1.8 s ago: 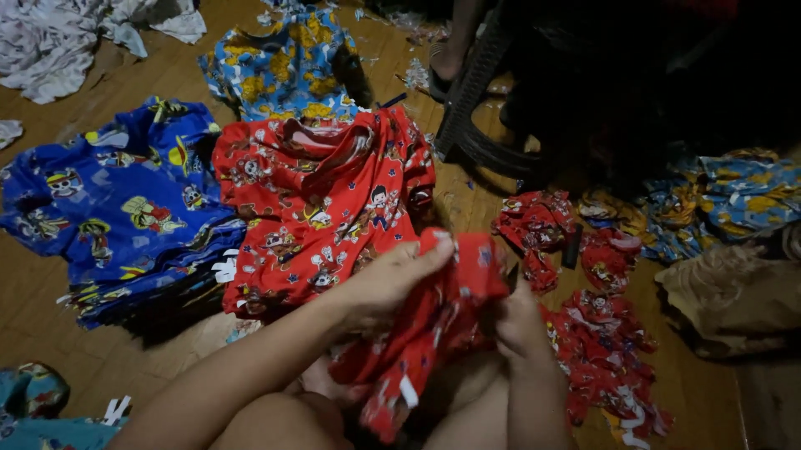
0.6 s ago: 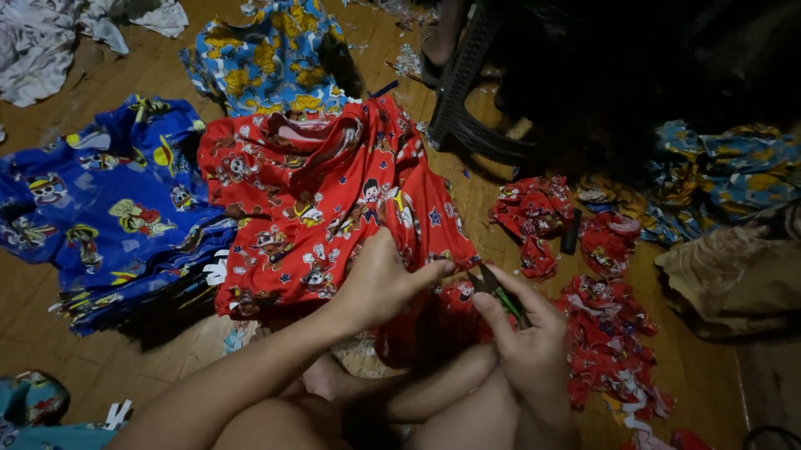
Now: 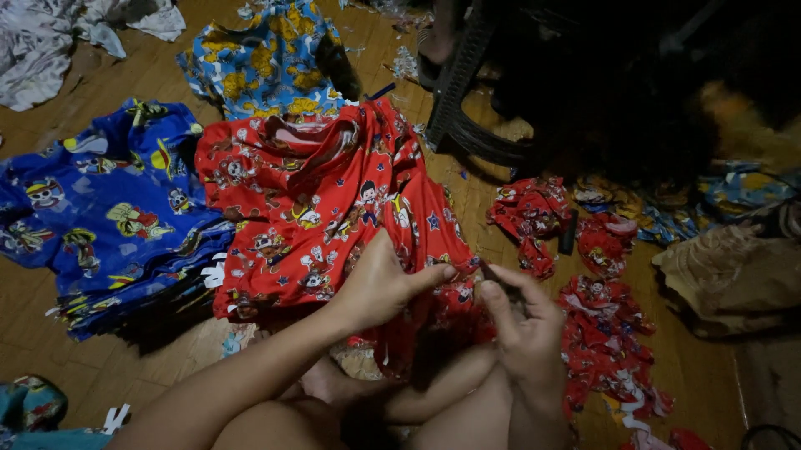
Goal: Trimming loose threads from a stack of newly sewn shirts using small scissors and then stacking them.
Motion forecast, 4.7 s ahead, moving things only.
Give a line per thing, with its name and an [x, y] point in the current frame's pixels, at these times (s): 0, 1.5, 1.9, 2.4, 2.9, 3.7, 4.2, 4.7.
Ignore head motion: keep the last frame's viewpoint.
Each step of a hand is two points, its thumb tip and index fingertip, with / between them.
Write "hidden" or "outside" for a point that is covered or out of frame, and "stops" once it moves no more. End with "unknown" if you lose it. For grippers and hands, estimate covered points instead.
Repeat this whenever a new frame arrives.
small green-handled thread snips: [498, 288] hidden [504, 310] [501, 280] [500, 283] [492, 268] [564, 174] [433, 287]
red cartoon-print shirt: [419, 275] [453, 311] [437, 289] [428, 301] [403, 270] [414, 266] [386, 245] [322, 246]
left hand: [447, 272]/[429, 255] [422, 302]/[422, 299] [444, 308]/[438, 289] [438, 280]/[448, 285] [434, 256]/[440, 242] [440, 277]/[436, 267] [290, 205]/[278, 179] [285, 315]/[269, 301]
right hand: [486, 293]/[486, 271] [505, 321]/[503, 296] [498, 287]/[495, 264] [483, 280]/[475, 266] [478, 286]/[495, 240] [471, 289]/[478, 252] [516, 157]/[523, 155] [412, 294]/[422, 256]

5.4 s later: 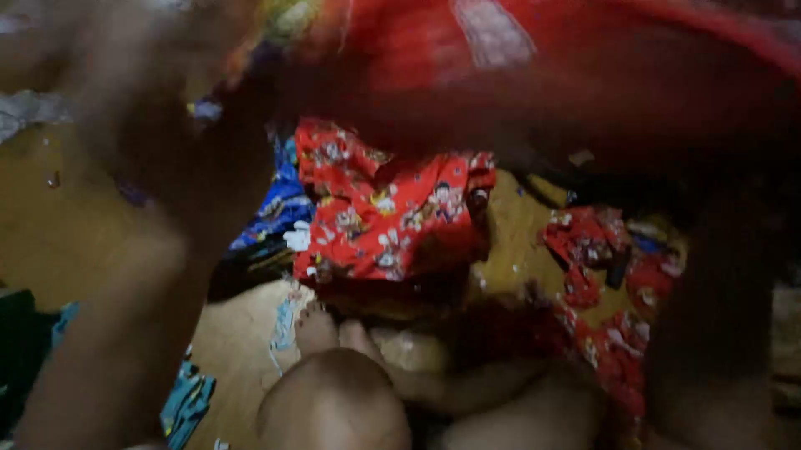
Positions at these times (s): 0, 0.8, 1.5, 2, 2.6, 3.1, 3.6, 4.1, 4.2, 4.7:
small green-handled thread snips: hidden hidden hidden hidden outside [762, 201] [644, 296] [661, 296] [685, 294] [641, 273]
red cartoon-print shirt: [476, 50] [494, 57] [429, 182] stops
red cartoon-print shirt: [513, 328] [513, 328] [521, 317] [628, 265] [660, 342] [623, 335] [581, 259] [581, 273] [593, 304] [550, 243]
left hand: [283, 55]/outside [297, 30]/[309, 18] [302, 247]/[294, 219] [463, 252]/[471, 234] [610, 383]/[570, 366] [590, 400]/[568, 399] [573, 233]/[562, 249] [559, 232]/[549, 255] [586, 315]/[572, 321] [562, 263]/[546, 254]
right hand: [716, 95]/[741, 64] [636, 53]/[637, 43] [525, 317]/[532, 313] [639, 230]/[637, 217] [733, 235]/[728, 220] [713, 177]/[718, 162] [640, 270]/[620, 263] [657, 268]/[644, 280] [671, 267]/[655, 277] [620, 276]/[638, 248]

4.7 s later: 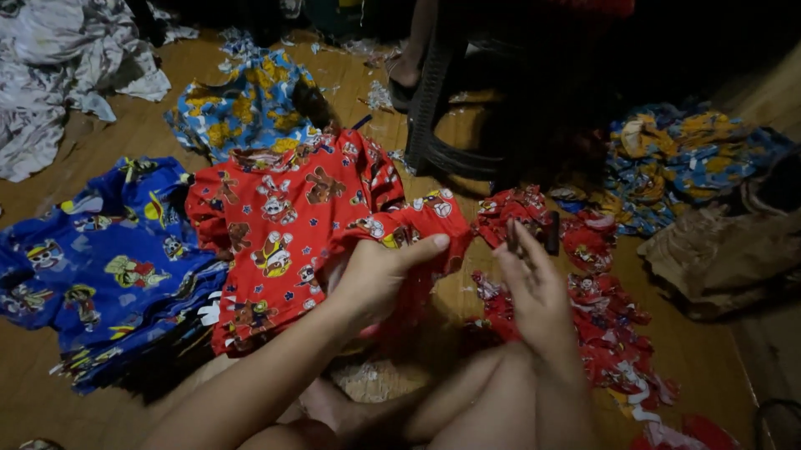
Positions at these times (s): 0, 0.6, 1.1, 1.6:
small green-handled thread snips: [517, 247] [505, 266] hidden hidden
red cartoon-print shirt: [411, 250] [421, 245] [474, 196] [524, 272]
left hand: [438, 263]/[426, 258] [460, 271]/[440, 279] [405, 126]/[403, 143] [483, 144]/[480, 169]
right hand: [498, 256]/[510, 225] [487, 265]/[493, 246] [626, 186]/[634, 171] [691, 257]/[671, 224]

